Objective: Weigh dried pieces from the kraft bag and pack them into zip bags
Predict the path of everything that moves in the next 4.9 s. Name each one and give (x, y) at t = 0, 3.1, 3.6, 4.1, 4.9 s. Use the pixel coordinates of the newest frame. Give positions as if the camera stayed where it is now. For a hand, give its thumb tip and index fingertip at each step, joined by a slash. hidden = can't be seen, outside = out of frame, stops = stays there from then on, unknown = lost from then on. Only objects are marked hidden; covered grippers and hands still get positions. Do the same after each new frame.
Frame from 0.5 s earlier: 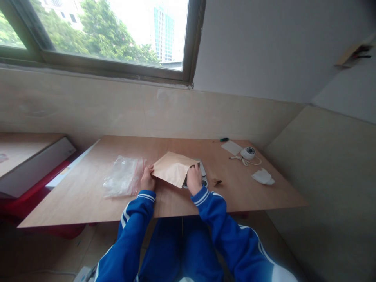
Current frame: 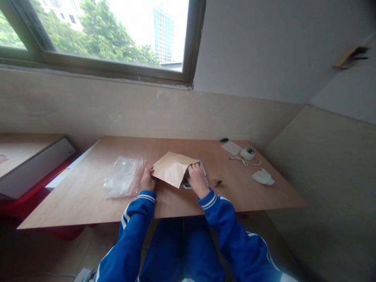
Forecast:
kraft paper bag with red label: (173, 168) (160, 153) stops
left hand: (153, 176)/(154, 169) (158, 171)/(150, 161) unknown
right hand: (191, 173)/(187, 171) (214, 181)/(212, 179) (200, 170)/(196, 166) (225, 187)/(222, 184) (223, 187)/(219, 185)

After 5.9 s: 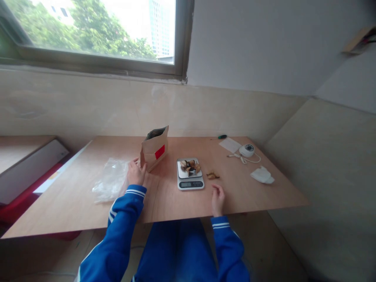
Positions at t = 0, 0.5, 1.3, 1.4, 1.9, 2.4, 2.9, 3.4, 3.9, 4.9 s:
clear zip bag: (113, 179) (118, 177) (159, 189) (160, 190) (170, 185) (176, 196) (175, 182) (165, 191) stops
handful of brown and dark dried pieces: (194, 168) (194, 168) (194, 168) (194, 168) (194, 168) (194, 168) (194, 168) (193, 168) (201, 169) (168, 193)
left hand: (146, 164)/(139, 159) (131, 183)/(128, 179) (167, 191)/(168, 190) (167, 192)/(168, 191) (174, 200)/(176, 187) (174, 202)/(175, 193) (161, 193)/(162, 188) (159, 192)/(158, 195) (160, 189)/(161, 191) (158, 193)/(158, 196)
right hand: (215, 188)/(212, 186) (212, 189)/(209, 186) (175, 192)/(172, 192) (176, 193)/(174, 194) (178, 191)/(176, 191) (177, 196)/(177, 197) (193, 187)/(192, 189) (188, 170)/(195, 163) (196, 168)/(198, 165) (181, 165)/(183, 158)

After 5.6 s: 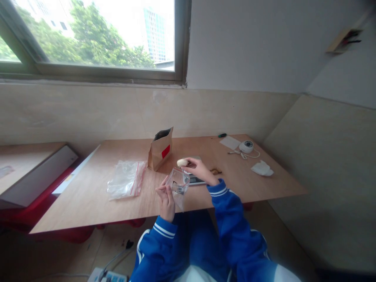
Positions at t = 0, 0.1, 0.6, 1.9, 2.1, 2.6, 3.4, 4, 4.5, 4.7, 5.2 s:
clear zip bag: (177, 188) (177, 188) (169, 191) (179, 204) (175, 205) (178, 200) (186, 194) (191, 198) (186, 199) stops
handful of brown and dark dried pieces: (177, 189) (178, 189) (175, 199) (180, 214) (176, 216) (177, 210) (182, 201) (188, 205) (181, 206) (179, 206) (184, 206)
handful of dried pieces with a large pale slice: (183, 163) (180, 169) (170, 191) (178, 203) (174, 205) (178, 198) (188, 194) (194, 196) (189, 201) (187, 200) (191, 199)
left hand: (168, 187)/(167, 189) (168, 188)/(167, 190) (160, 193)/(158, 195) (160, 191)/(165, 195) (153, 194)/(157, 202) (153, 191)/(157, 197) (165, 187)/(164, 186) (167, 190)/(166, 191) (168, 188)/(170, 190) (166, 187)/(169, 190) (169, 190)/(169, 191)
right hand: (182, 168)/(180, 162) (178, 174)/(176, 169) (171, 188)/(170, 184) (191, 191)/(181, 187) (190, 190)/(180, 188) (199, 186)/(195, 186) (210, 183)/(205, 180) (216, 185)/(213, 185) (203, 187)/(200, 185) (201, 187)/(199, 185) (206, 190)/(204, 190)

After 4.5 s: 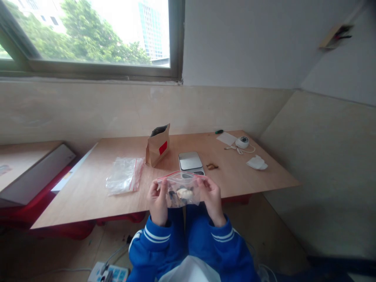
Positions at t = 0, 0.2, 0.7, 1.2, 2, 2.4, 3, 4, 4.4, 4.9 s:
left hand: (165, 181)/(167, 183) (162, 180)/(166, 183) (165, 182)/(166, 184) (169, 180)/(171, 180) (175, 185)/(174, 186) (173, 184)/(173, 184) (178, 187)/(178, 187) (175, 185)/(176, 184) (179, 184)/(180, 184) (176, 185)/(176, 184)
right hand: (198, 179)/(195, 177) (197, 180)/(195, 178) (201, 182)/(199, 183) (197, 180)/(194, 181) (198, 181)/(196, 181) (194, 185)/(192, 185) (191, 186)/(190, 185) (182, 184)/(181, 184) (186, 182)/(183, 185) (181, 183)/(179, 187)

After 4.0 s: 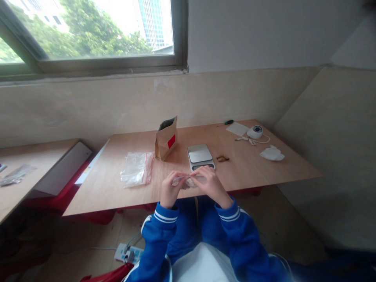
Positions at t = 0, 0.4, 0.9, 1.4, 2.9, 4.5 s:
kraft paper bag with red label: (166, 139) (166, 139) (166, 139) (166, 139) (166, 139) (176, 152)
clear zip bag: (188, 182) (190, 183) (187, 184) (187, 186) (220, 146) (221, 147)
handful of dried pieces with a large pale slice: (191, 183) (193, 184) (190, 184) (188, 185) (223, 143) hidden
few brown dried strips: (223, 158) (223, 158) (223, 158) (223, 158) (223, 158) (205, 147)
left hand: (186, 178)/(187, 177) (190, 177)/(191, 177) (187, 178)/(187, 177) (184, 177)/(183, 177) (181, 172)/(187, 177) (160, 165)/(161, 156)
right hand: (193, 177)/(192, 177) (197, 174)/(194, 177) (192, 175)/(190, 180) (193, 175)/(191, 179) (232, 138)/(230, 142) (204, 152)/(204, 148)

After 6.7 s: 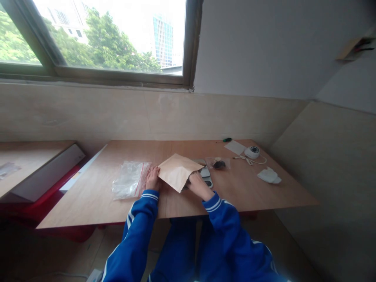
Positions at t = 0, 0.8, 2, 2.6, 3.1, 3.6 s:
kraft paper bag with red label: (178, 172) (176, 167) (174, 166) (174, 164) stops
pale dried slices: hidden hidden hidden (190, 164) (202, 172) (202, 172)

